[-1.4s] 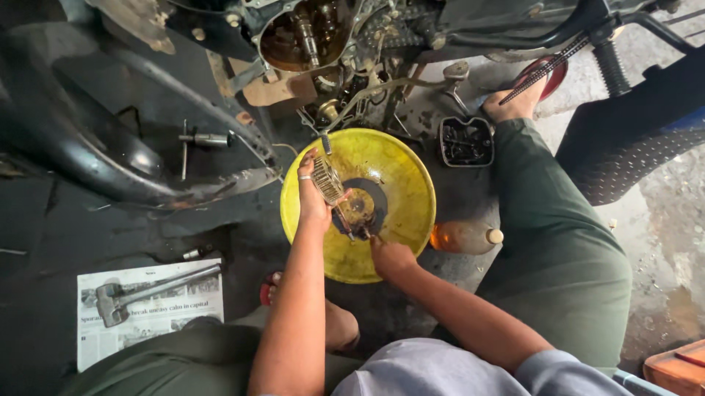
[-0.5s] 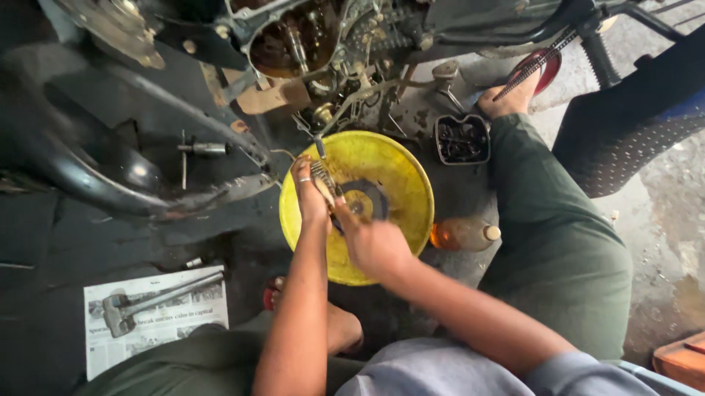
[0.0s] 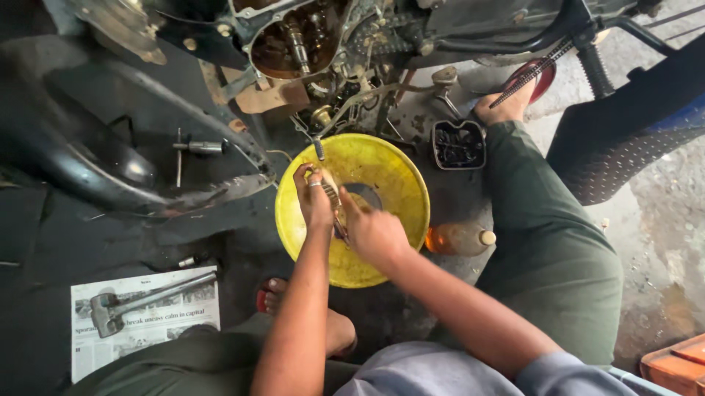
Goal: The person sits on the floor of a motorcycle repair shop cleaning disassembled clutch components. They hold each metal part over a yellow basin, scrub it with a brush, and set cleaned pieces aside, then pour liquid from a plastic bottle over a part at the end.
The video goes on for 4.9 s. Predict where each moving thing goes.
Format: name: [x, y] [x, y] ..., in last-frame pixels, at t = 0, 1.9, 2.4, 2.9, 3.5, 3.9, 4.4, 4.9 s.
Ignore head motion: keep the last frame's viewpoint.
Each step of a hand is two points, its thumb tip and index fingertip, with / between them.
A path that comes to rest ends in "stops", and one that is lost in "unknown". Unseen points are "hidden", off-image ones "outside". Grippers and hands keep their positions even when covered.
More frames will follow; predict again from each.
round splined metal clutch hub: [325, 189] hidden hidden [295, 196] [290, 195] [288, 197] [289, 200] [298, 198]
toothbrush: [335, 187] hidden hidden hidden [321, 192] [293, 215] [294, 198] [298, 186]
right hand: [353, 227]/[346, 192] [542, 64]/[532, 67] [529, 72]/[518, 70] [384, 197]/[388, 195] [336, 224]/[333, 199] [312, 241]/[302, 207] [308, 231]/[304, 198] [308, 218]/[304, 190]

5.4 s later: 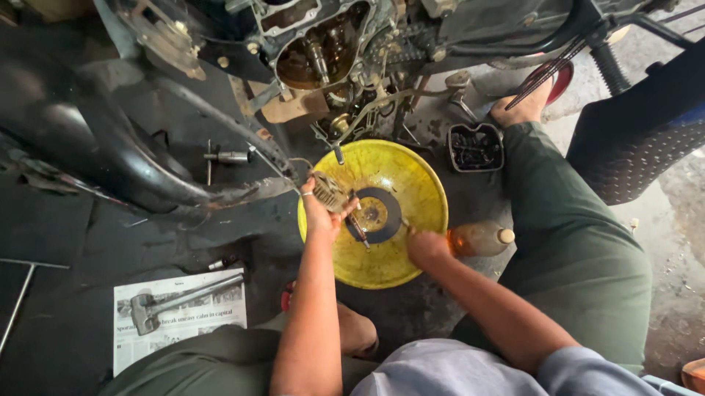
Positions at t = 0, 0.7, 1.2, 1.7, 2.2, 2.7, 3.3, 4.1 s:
round splined metal clutch hub: [331, 194] [344, 190] [345, 192] [339, 186] stops
toothbrush: [407, 224] [353, 203] [355, 186] [403, 225] [353, 191] [344, 192] [344, 200] [406, 213]
left hand: [310, 176]/[330, 177] [325, 175]/[331, 173] [323, 173]/[327, 171] [322, 165]/[331, 163] [320, 167]/[323, 165] [315, 174]/[318, 169] [318, 175]/[324, 174] [314, 172]/[321, 163]
right hand: [411, 239]/[409, 222] [374, 234]/[369, 198] [369, 227]/[365, 191] [403, 242]/[404, 232] [375, 224]/[373, 195] [362, 226]/[356, 199] [366, 233]/[356, 203] [400, 224]/[400, 208]

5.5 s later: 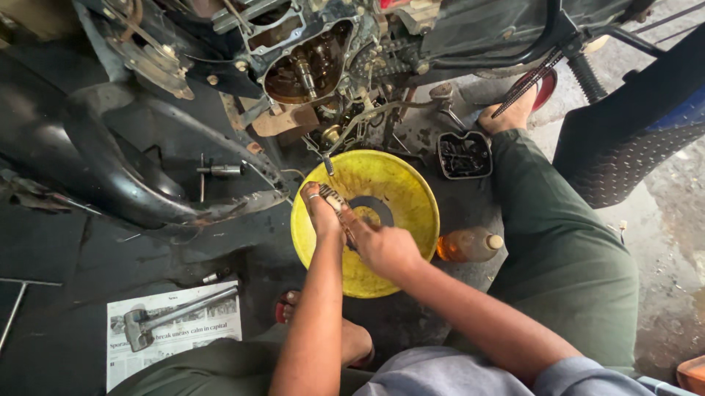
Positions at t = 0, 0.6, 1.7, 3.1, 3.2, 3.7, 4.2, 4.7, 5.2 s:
round splined metal clutch hub: [332, 199] [338, 201] [322, 206] [354, 212] [348, 209] [339, 207] [325, 202] [325, 202] [343, 203]
toothbrush: [337, 208] [387, 246] [368, 207] [346, 202] [338, 225] [396, 227] [352, 209] [340, 222] [329, 210]
left hand: [312, 184]/[318, 180] [314, 186]/[328, 175] [297, 193]/[307, 187] [323, 197]/[342, 195] [319, 196]/[339, 193] [312, 198]/[326, 182] [299, 196]/[311, 186] [296, 198]/[311, 187] [307, 192]/[330, 187]
right hand: [360, 236]/[348, 203] [395, 262]/[388, 235] [380, 228]/[376, 220] [362, 241]/[357, 209] [362, 251]/[352, 219] [400, 239]/[397, 228] [368, 242]/[365, 216] [361, 253]/[355, 225] [353, 239]/[348, 208]

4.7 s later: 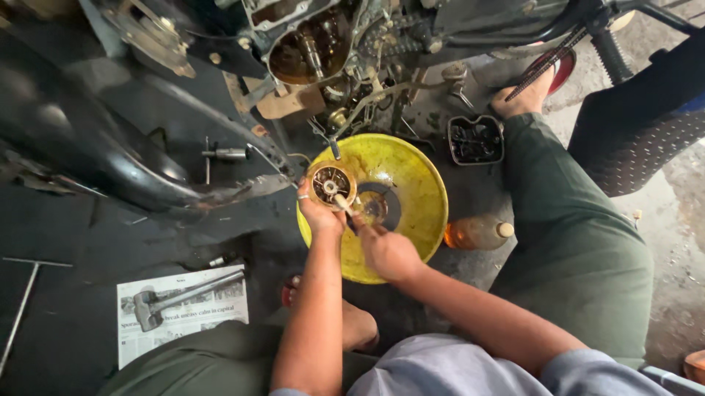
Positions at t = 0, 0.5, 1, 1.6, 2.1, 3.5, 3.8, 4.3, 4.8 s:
round splined metal clutch hub: [332, 186] [351, 187] [351, 195] [343, 201] [353, 213] [345, 197] [340, 193] [340, 211] [336, 192]
toothbrush: [347, 207] [336, 194] [387, 182] [395, 187] [371, 199] [382, 201] [371, 210] [384, 217] [394, 223]
left hand: [303, 181]/[318, 170] [314, 176]/[337, 171] [326, 176]/[340, 173] [320, 178]/[337, 179] [337, 186]/[351, 186] [320, 175]/[334, 174] [312, 179]/[327, 173] [320, 195]/[327, 188] [301, 183]/[320, 168]
right hand: [368, 238]/[362, 210] [360, 224]/[355, 192] [393, 202]/[391, 191] [411, 198]/[408, 190] [386, 202]/[390, 196] [392, 208]/[397, 204] [382, 218]/[385, 215] [405, 232]/[405, 230] [401, 229]/[399, 222]

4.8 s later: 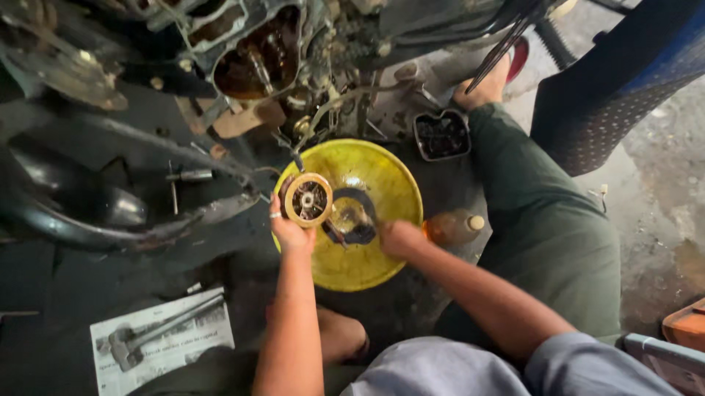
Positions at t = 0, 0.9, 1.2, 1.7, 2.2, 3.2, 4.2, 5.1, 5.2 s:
round splined metal clutch hub: [308, 200] [323, 211] [318, 212] [320, 217] [314, 211] [319, 207] [320, 202] [313, 201] [310, 200]
toothbrush: [372, 223] [337, 211] [335, 204] [337, 207] [373, 216] [322, 212] [328, 211] [348, 193] [371, 200]
left hand: [272, 195]/[290, 177] [307, 197]/[313, 189] [304, 196]/[309, 192] [305, 201]/[315, 199] [303, 206]/[297, 193] [287, 192]/[310, 188] [297, 195]/[309, 177] [294, 192]/[302, 181] [290, 193]/[298, 183]
right hand: [379, 229]/[377, 222] [351, 222]/[346, 215] [354, 215]/[351, 210] [363, 220]/[364, 222] [379, 238]/[379, 225] [357, 235]/[337, 215] [352, 230]/[338, 209] [372, 213]/[363, 196] [384, 217]/[381, 208]

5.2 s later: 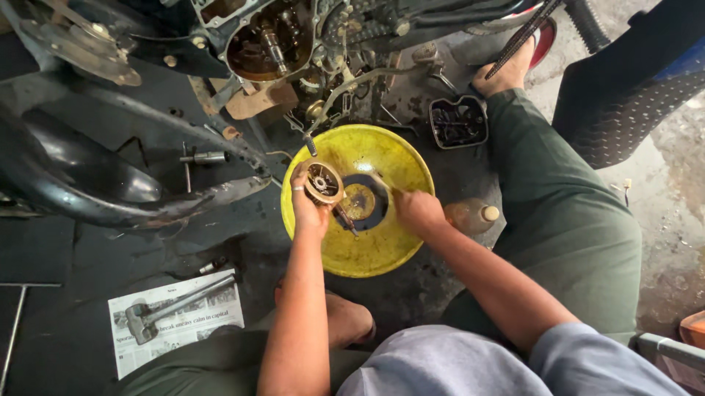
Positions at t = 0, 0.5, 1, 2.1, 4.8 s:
toothbrush: [384, 185] [365, 189] [341, 195] [366, 176] hidden
left hand: [303, 176]/[311, 166] [295, 177]/[316, 164] [306, 172]/[327, 161] [310, 177]/[325, 175] [338, 182]/[345, 173]
right hand: [397, 203]/[393, 193] [401, 234]/[400, 228] [373, 206]/[359, 197] [382, 196]/[379, 184] [369, 220]/[371, 220]

